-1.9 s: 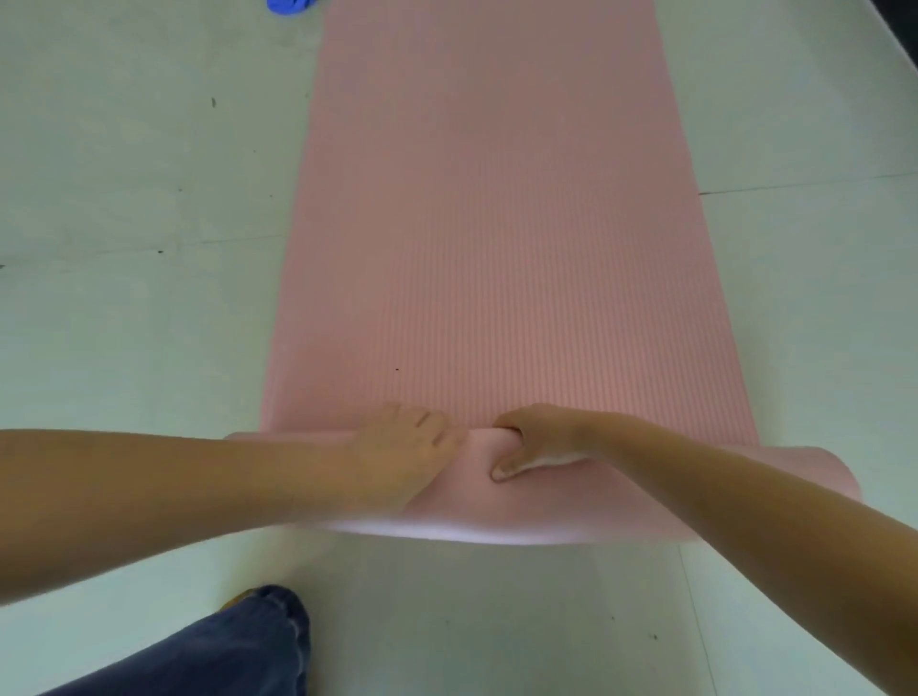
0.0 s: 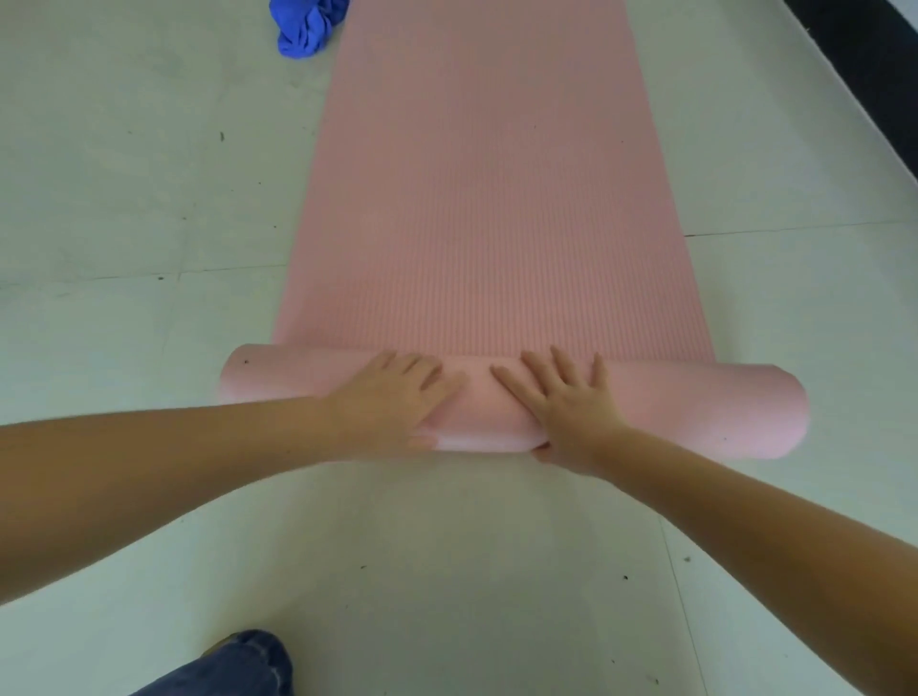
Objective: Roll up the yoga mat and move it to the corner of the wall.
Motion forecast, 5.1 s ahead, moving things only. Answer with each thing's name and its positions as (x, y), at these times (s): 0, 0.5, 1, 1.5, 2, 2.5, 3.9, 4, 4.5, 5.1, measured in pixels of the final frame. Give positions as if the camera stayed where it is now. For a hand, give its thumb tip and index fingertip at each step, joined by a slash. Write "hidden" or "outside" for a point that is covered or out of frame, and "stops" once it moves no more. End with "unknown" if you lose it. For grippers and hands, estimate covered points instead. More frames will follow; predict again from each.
pink yoga mat: (495, 258) (495, 215) (476, 284) (472, 237) (481, 237) (506, 298) (454, 322) (455, 316) (453, 280) (504, 328)
right hand: (529, 450)/(501, 355) (555, 419)/(535, 332) (520, 473)/(488, 408) (532, 473)/(509, 363) (531, 407)/(502, 343) (551, 421)/(554, 370) (508, 435)/(503, 386) (510, 402)/(513, 363) (514, 452)/(482, 343) (514, 478)/(492, 380)

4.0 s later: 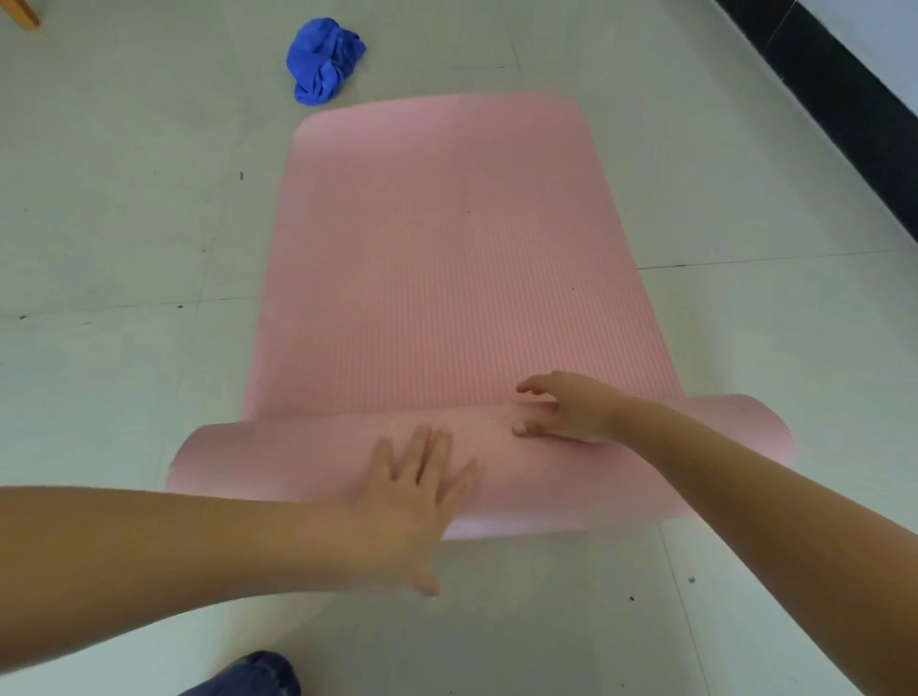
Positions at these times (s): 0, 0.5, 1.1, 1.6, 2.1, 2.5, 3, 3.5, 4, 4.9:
pink yoga mat: (462, 342) (459, 308) (508, 352) (519, 327) (489, 338) (488, 316) (487, 288) (490, 330) (506, 333) (508, 322)
left hand: (439, 574)/(479, 453) (438, 458)/(466, 354) (429, 499)/(481, 397) (437, 440)/(494, 346) (468, 443)/(487, 361) (466, 469)/(488, 355) (464, 393)/(479, 299) (418, 409)/(460, 320) (451, 410)/(506, 317) (430, 397)/(477, 314)
right hand: (514, 423)/(517, 386) (519, 472)/(487, 366) (520, 496)/(497, 402) (519, 498)/(522, 389) (543, 481)/(508, 374) (544, 408)/(542, 330) (540, 392)/(528, 294) (517, 414)/(504, 334) (541, 335)/(546, 282) (541, 400)/(537, 315)

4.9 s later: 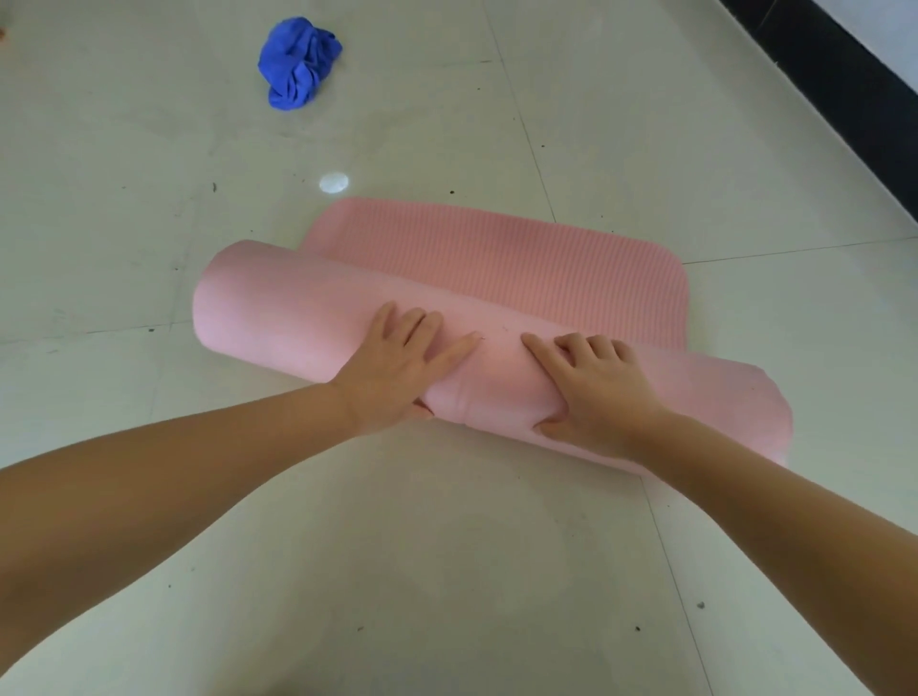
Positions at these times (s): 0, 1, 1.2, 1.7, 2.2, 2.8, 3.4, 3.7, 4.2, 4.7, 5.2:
pink yoga mat: (495, 337) (473, 472) (483, 462) (505, 358) (491, 335) (512, 214) hidden hidden hidden hidden hidden
left hand: (416, 420)/(462, 330) (393, 562)/(451, 443) (422, 514)/(474, 399) (472, 393)/(483, 310) (496, 328)/(494, 264) (431, 352)/(403, 211) unknown
right hand: (533, 421)/(526, 330) (509, 431)/(516, 449) (529, 386)/(538, 407) (564, 366)/(567, 325) (798, 348)/(796, 367) (801, 74)/(812, 69) unknown

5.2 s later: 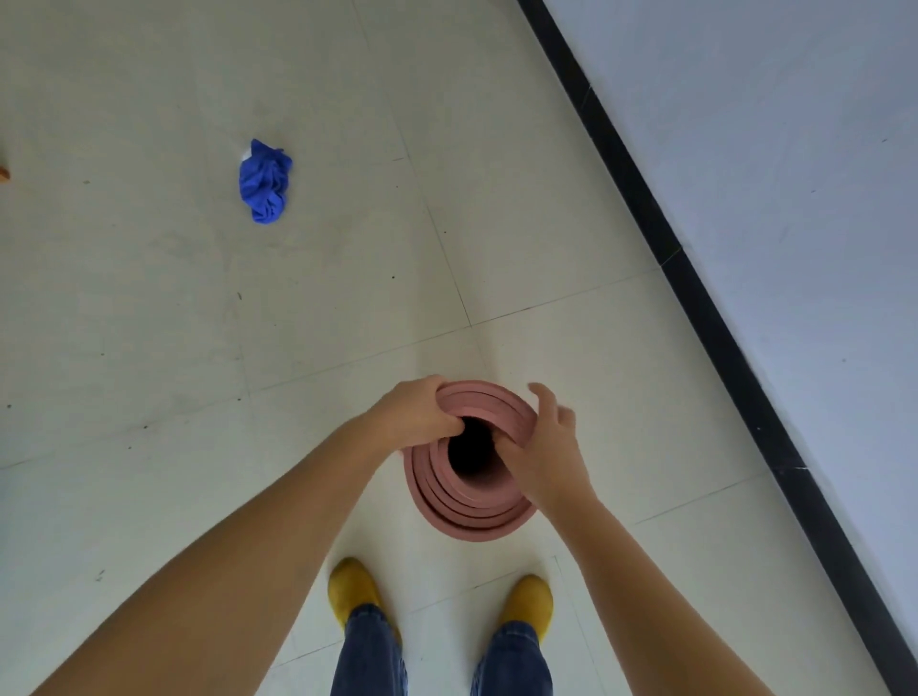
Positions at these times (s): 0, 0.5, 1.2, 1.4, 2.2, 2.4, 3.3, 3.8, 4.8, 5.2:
pink yoga mat: (472, 459) (485, 479) outside outside outside outside outside outside outside outside
left hand: (461, 425)/(456, 392) (451, 478)/(444, 444) outside outside unknown
right hand: (498, 433)/(529, 383) (539, 499)/(547, 454) outside outside unknown

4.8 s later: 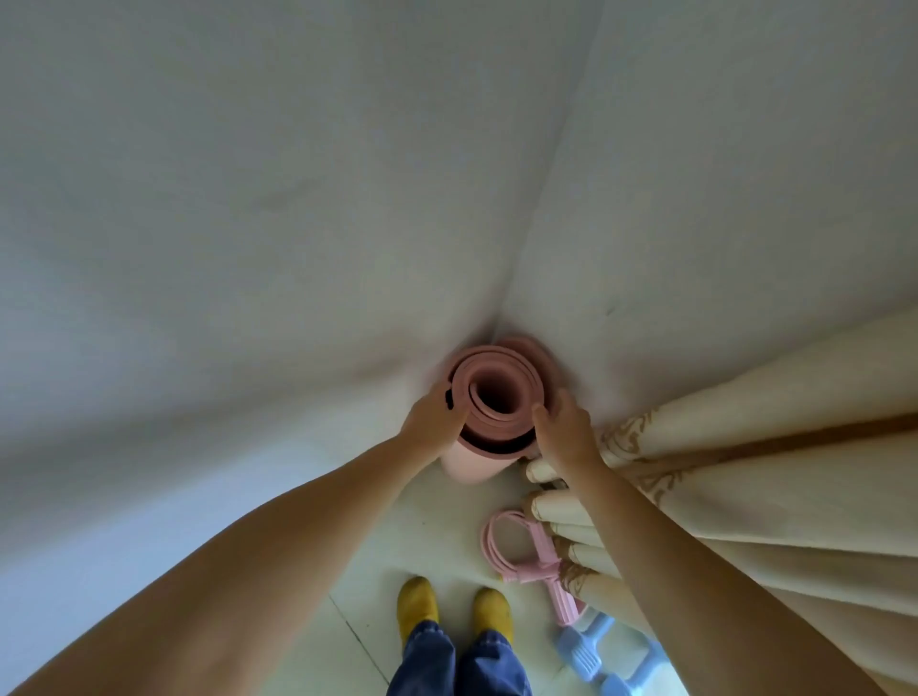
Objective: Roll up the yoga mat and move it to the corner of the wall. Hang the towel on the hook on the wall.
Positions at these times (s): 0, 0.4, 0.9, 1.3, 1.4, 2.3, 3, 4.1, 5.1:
left hand: (473, 385)/(465, 386) (485, 350)/(480, 294) (389, 621)/(320, 569) outside unknown
right hand: (535, 397)/(547, 392) (540, 365)/(542, 336) (500, 568)/(474, 499) outside outside unknown

